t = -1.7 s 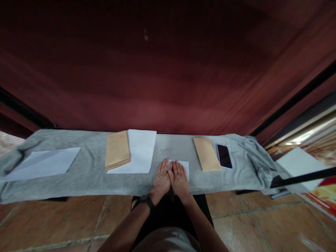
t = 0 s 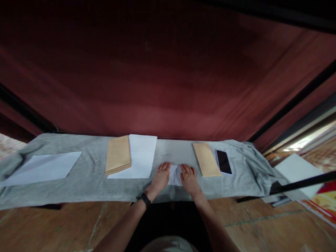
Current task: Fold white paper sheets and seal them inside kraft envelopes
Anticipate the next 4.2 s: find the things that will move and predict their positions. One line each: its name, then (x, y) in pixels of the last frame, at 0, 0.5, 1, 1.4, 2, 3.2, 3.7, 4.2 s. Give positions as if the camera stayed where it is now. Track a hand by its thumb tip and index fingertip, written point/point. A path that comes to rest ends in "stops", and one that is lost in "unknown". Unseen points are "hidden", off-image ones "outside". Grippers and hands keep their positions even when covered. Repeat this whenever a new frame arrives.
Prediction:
folded white paper sheet: (175, 175) (178, 175) (178, 168) (175, 172) stops
kraft envelope: (118, 153) (118, 153) (118, 153) (118, 153) (118, 153) (111, 159) (145, 176) (152, 180)
left hand: (167, 172)/(170, 165) (171, 171)/(171, 172) (169, 170)/(164, 163) (164, 174)/(164, 163) (175, 179)/(176, 168) (104, 169)/(101, 170) (153, 192)/(149, 192) (166, 198)/(165, 201)
right hand: (183, 174)/(180, 166) (169, 190)/(174, 174) (187, 171)/(184, 169) (187, 176)/(187, 169) (181, 178)/(182, 169) (182, 180)/(183, 170) (162, 182)/(159, 180) (169, 182)/(167, 180)

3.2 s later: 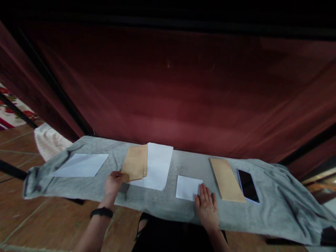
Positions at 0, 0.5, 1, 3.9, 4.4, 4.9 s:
kraft envelope: (133, 164) (162, 187) (169, 192) (175, 207) (150, 197) (146, 198)
left hand: (126, 173)/(123, 174) (169, 205)/(164, 205) (182, 215)/(180, 219) (167, 212)/(182, 198) (149, 204)/(149, 185) (146, 206)/(146, 187)
right hand: (198, 198)/(200, 187) (178, 197)/(174, 193) (186, 198)/(183, 195) unknown

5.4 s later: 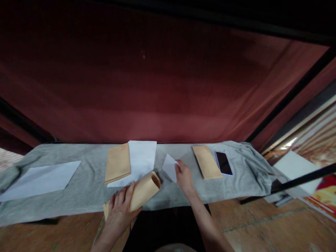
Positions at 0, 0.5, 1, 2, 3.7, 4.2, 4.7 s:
folded white paper sheet: (172, 169) (172, 176) (172, 182) (178, 178) hidden hidden hidden
kraft envelope: (133, 196) (139, 196) (144, 194) (157, 189) (173, 165) stops
left hand: (134, 204)/(133, 183) (140, 203)/(139, 182) (144, 201)/(146, 180) (155, 197)/(161, 178) (165, 179)/(165, 169) (179, 166)/(179, 158) (179, 162)/(180, 155)
right hand: (176, 167)/(172, 165) (182, 178)/(181, 175) (181, 181)/(179, 184) (177, 184)/(177, 185) (188, 181)/(184, 176) (184, 183)/(179, 179) (183, 183)/(179, 179)

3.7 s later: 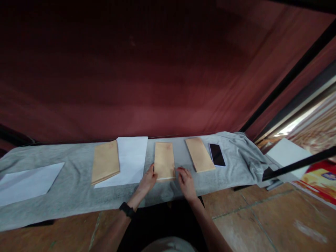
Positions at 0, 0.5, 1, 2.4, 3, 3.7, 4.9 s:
left hand: (156, 175)/(156, 165) (170, 161)/(171, 152) (172, 157)/(173, 149) (163, 181)/(168, 174) (154, 181)/(166, 176) unknown
right hand: (180, 176)/(176, 172) (176, 178)/(171, 174) (175, 178)/(170, 174) (177, 179)/(173, 176) (177, 179)/(172, 176) (177, 179)/(172, 176) (170, 176)/(166, 170)

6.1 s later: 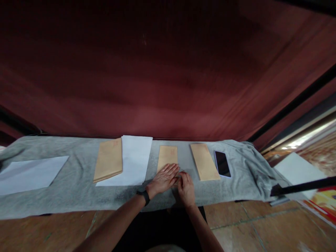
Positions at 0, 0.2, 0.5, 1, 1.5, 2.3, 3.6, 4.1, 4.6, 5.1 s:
left hand: (176, 180)/(180, 170) (176, 186)/(179, 174) (175, 196)/(178, 182) (176, 200)/(176, 188) (175, 201)/(178, 186) (175, 200)/(177, 188) (165, 197)/(170, 186) (165, 198)/(169, 187) (162, 193)/(167, 186) (161, 187)/(165, 184)
right hand: (181, 180)/(177, 175) (180, 180)/(177, 174) (180, 180)/(176, 174) (167, 177)/(163, 170) (168, 160)/(169, 153) (169, 174)/(166, 163) (164, 159)/(164, 152) (162, 173)/(157, 165) (166, 187)/(162, 179) (172, 185)/(168, 183)

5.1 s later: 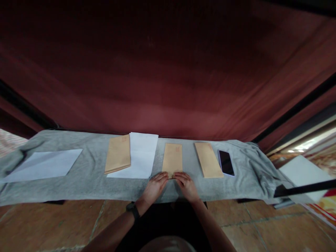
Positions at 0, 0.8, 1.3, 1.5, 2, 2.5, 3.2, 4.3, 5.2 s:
left hand: (166, 181)/(170, 179) (166, 177)/(169, 178) (169, 189)/(173, 178) (169, 189)/(172, 178) (173, 188)/(174, 176) (180, 175)/(182, 165) (183, 159)/(183, 151) (173, 190)/(176, 177) (168, 190)/(172, 178)
right hand: (176, 180)/(172, 178) (172, 187)/(169, 180) (174, 189)/(172, 179) (175, 189)/(174, 179) (180, 189)/(178, 178) (179, 189)/(177, 179) (179, 188)/(178, 177) (180, 189)/(178, 178) (173, 189)/(171, 179)

